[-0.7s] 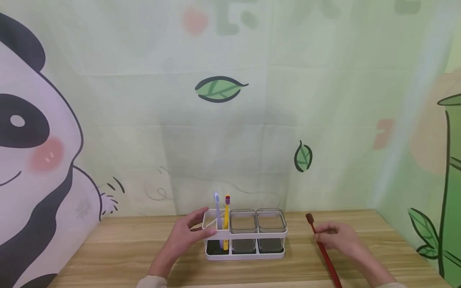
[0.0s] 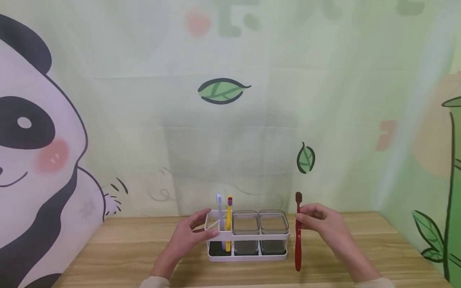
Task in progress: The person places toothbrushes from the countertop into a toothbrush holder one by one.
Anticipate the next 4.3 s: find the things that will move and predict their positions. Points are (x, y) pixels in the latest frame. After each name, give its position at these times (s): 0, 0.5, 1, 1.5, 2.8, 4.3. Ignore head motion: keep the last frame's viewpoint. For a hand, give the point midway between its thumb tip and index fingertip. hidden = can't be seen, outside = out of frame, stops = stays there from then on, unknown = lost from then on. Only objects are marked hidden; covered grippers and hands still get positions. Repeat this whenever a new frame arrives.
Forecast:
red toothbrush: (298, 232) (274, 212) (258, 201) (246, 197) (233, 211) (228, 226)
right hand: (289, 208) (271, 192) (258, 184) (248, 181) (233, 197) (227, 209)

